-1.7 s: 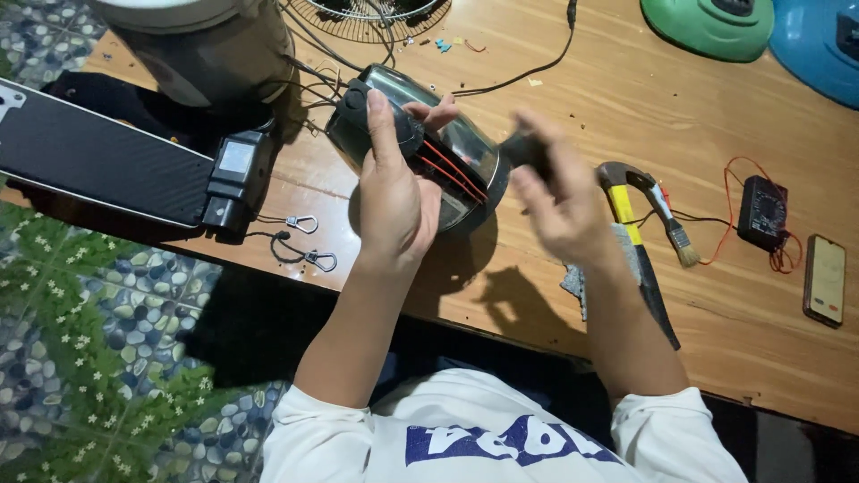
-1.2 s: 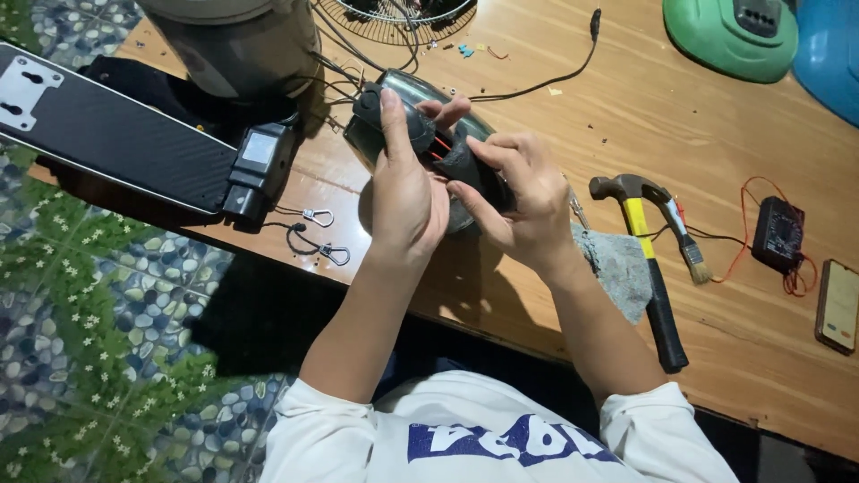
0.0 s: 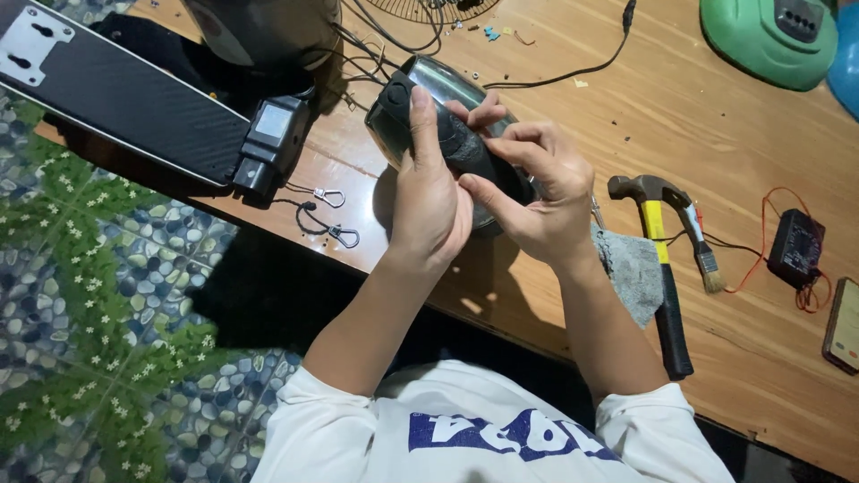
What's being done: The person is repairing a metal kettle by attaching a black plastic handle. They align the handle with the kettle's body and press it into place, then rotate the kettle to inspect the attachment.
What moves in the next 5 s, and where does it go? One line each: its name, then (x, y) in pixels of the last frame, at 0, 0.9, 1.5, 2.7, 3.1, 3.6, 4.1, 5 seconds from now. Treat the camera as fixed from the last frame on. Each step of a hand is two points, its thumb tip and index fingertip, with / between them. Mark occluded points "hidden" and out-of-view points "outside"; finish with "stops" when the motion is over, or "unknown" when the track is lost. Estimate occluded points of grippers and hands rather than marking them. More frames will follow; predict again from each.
stainless steel kettle: (450, 134) (453, 134) (455, 139) (413, 135) (406, 132) (404, 130) (408, 130) (471, 135)
black plastic handle cover: (476, 154) (475, 155) (475, 159) (417, 134) (409, 134) (404, 133) (416, 128) (482, 148)
left hand: (413, 91)/(459, 111) (413, 91)/(455, 114) (416, 104)/(462, 126) (308, 84)/(346, 94) (298, 88)/(335, 100) (294, 88)/(333, 96) (313, 78)/(362, 87) (392, 65)/(435, 85)
right hand: (464, 178)/(490, 149) (475, 190)/(503, 164) (467, 194)/(501, 169) (487, 156)/(493, 127) (470, 154)/(470, 143) (465, 157)/(463, 132) (445, 160)/(446, 118) (508, 197)/(516, 145)

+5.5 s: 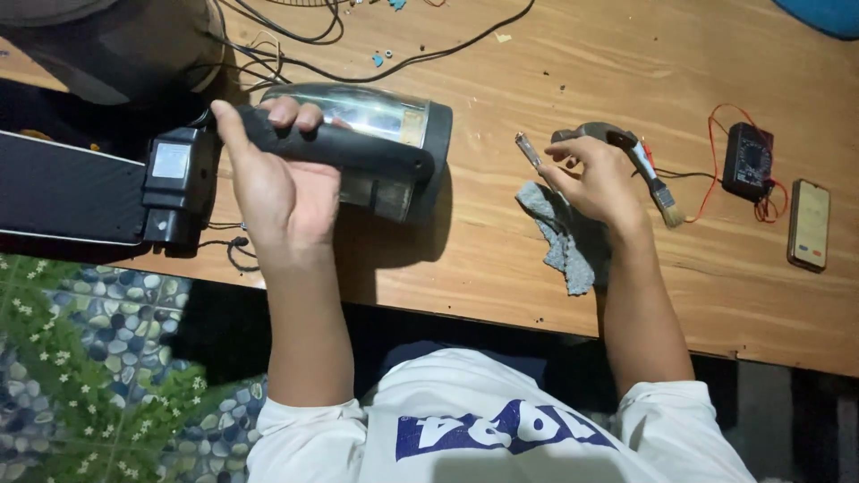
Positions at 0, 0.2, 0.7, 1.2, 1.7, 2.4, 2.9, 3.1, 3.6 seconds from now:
stainless steel kettle: (356, 148) (352, 146) (315, 156) (319, 151) (315, 152) (335, 153) (285, 161) (260, 170) (269, 183)
black plastic handle cover: (356, 149) (351, 155) (311, 180) (315, 181) (310, 183) (338, 175) (284, 200) (260, 225) (270, 240)
small clear-handled screwdriver: (534, 157) (536, 151) (635, 131) (684, 140) (615, 179) (597, 178) (626, 169) (625, 173) (619, 181)
left hand: (215, 104)/(269, 114) (209, 112)/(254, 121) (169, 148)/(210, 156) (173, 142)/(212, 156) (169, 151)/(207, 156) (190, 143)/(251, 149) (104, 193)/(163, 186) (81, 229)/(121, 226) (104, 234)/(137, 243)
right hand: (543, 169)/(547, 154) (531, 167)/(541, 154) (636, 130)/(658, 85) (688, 139)/(721, 110) (618, 175)/(630, 159) (609, 173)/(613, 154) (584, 198)/(586, 184) (578, 218)/(596, 194) (622, 209)/(612, 184)

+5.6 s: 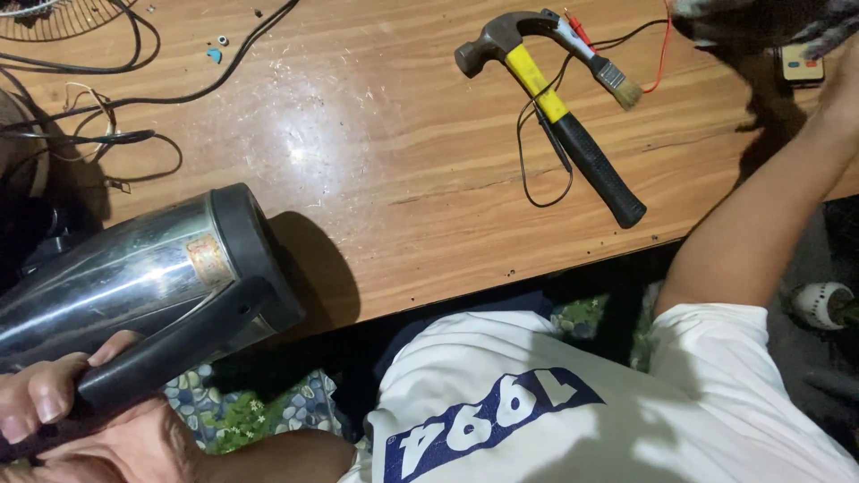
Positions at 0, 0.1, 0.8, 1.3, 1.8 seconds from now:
small clear-handled screwdriver: hidden hidden (605, 83) (734, 20) (629, 94)
yellow and black claw hammer: (558, 115) (558, 115) (588, 86) (697, 34) (607, 102)
small paintbrush: (599, 64) (599, 64) (599, 64) (631, 60) (639, 53)
left hand: (14, 441)/(18, 429) (20, 447)/(13, 430) outside/(2, 416) outside/(2, 423) outside

